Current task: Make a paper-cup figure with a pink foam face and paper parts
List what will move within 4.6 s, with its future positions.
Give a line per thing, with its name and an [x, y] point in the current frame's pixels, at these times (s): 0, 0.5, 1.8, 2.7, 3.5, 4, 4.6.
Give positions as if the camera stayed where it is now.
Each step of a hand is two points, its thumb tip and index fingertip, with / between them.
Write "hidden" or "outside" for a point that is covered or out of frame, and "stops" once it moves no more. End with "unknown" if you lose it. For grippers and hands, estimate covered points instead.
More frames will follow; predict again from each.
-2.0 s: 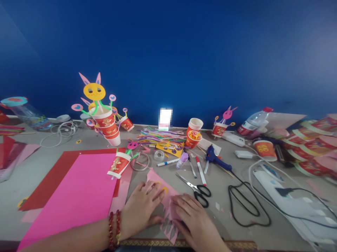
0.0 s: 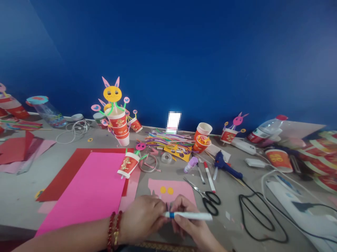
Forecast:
white marker with blue band: [189, 216] [253, 214] [179, 185] [178, 187] [180, 186] [178, 188] [177, 188]
marker cap: [165, 214] [147, 204] hidden hidden hidden hidden hidden
left hand: [167, 219]/[162, 218] [151, 203]/[145, 217] [157, 198]/[165, 194] stops
right hand: [174, 214]/[174, 214] [226, 193]/[223, 203] [170, 186]/[171, 191] [171, 187]/[171, 193] [172, 184]/[173, 191] [170, 187]/[170, 192] [169, 188]/[170, 192]

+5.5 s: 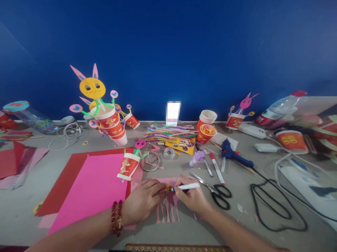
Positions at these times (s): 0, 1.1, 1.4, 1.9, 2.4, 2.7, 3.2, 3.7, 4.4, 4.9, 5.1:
white marker with blue band: [186, 187] [186, 186] [185, 187] [185, 187] [184, 187] [184, 187] [185, 187] [185, 186] [186, 186] [194, 183] [195, 181]
right hand: [176, 186]/[178, 193] [177, 185]/[178, 191] [177, 186]/[177, 192] [176, 186]/[177, 192] [176, 186]/[176, 192] [176, 187]/[176, 191] [176, 186]/[177, 191] [177, 186]/[177, 191] [178, 185]/[179, 191] [182, 179]/[182, 183] [183, 180]/[184, 183]

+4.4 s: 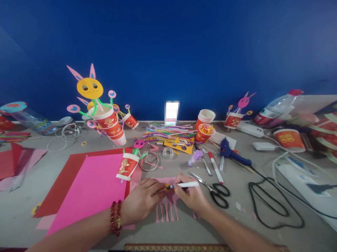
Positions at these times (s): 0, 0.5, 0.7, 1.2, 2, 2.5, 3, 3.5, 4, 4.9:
white marker with blue band: [185, 185] [192, 182] [194, 181] [193, 186] [191, 186] [191, 185] [192, 185] [192, 184] [193, 184] [191, 187]
left hand: [162, 199]/[168, 194] [161, 199]/[169, 193] [161, 197]/[169, 193] [170, 200]/[178, 192] stops
right hand: [177, 184]/[177, 191] [180, 178]/[181, 182] [182, 179]/[182, 182] [183, 185]/[185, 190] [182, 185]/[183, 191] [183, 184]/[184, 191] [183, 185]/[185, 191] [184, 185]/[185, 190] [185, 184]/[187, 190] [182, 186]/[182, 192]

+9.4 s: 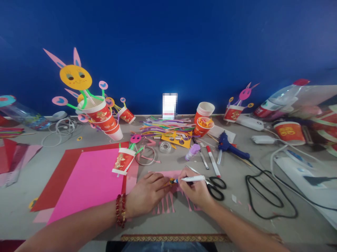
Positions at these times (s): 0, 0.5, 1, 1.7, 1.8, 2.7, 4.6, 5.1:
white marker with blue band: [190, 179] [190, 179] [190, 179] [191, 178] [192, 177] [196, 198] [201, 206] [200, 208]
marker cap: hidden hidden hidden hidden hidden [160, 186] [180, 198] [174, 199]
left hand: [166, 195]/[173, 187] [165, 194]/[172, 187] [165, 194]/[173, 186] [166, 194]/[174, 186] [166, 194]/[174, 186] [158, 188]/[168, 183] [183, 181]/[190, 185] [183, 175]/[190, 187]
right hand: [181, 178]/[182, 185] [181, 179]/[182, 185] [181, 179]/[183, 185] [181, 177]/[183, 183] [182, 177]/[183, 183] [193, 200]/[184, 194] [199, 216]/[187, 221] [199, 212]/[197, 228]

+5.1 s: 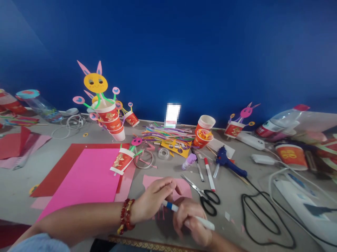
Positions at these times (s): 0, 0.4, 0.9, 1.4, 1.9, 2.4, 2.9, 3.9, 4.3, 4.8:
white marker with blue band: [189, 216] [190, 221] [189, 216] [172, 152] [174, 151] stops
marker cap: [165, 203] hidden hidden hidden hidden [167, 147] stops
small yellow paper circle: [159, 188] [159, 188] [159, 188] [159, 188] [159, 188] [159, 188] [159, 188] [160, 176] hidden hidden
small yellow paper circle: [166, 188] [166, 188] [166, 188] [166, 188] [166, 188] [166, 188] [167, 188] [166, 182] [167, 182] [171, 180]
left hand: [177, 180]/[182, 194] [178, 185]/[188, 198] [170, 204]/[167, 206] [164, 149]/[164, 149] [168, 162]/[167, 159] [162, 194]/[159, 189] [158, 197]/[160, 191] [165, 176]/[162, 182] [166, 176]/[163, 184] [171, 185]/[171, 178]
right hand: [187, 217]/[183, 235] [192, 224]/[183, 235] [184, 222]/[172, 212] [174, 232]/[162, 216] [179, 196]/[171, 193] [171, 193]/[167, 188] [172, 194]/[168, 188] [172, 192]/[169, 189] [172, 189]/[169, 192] [175, 181]/[177, 186]

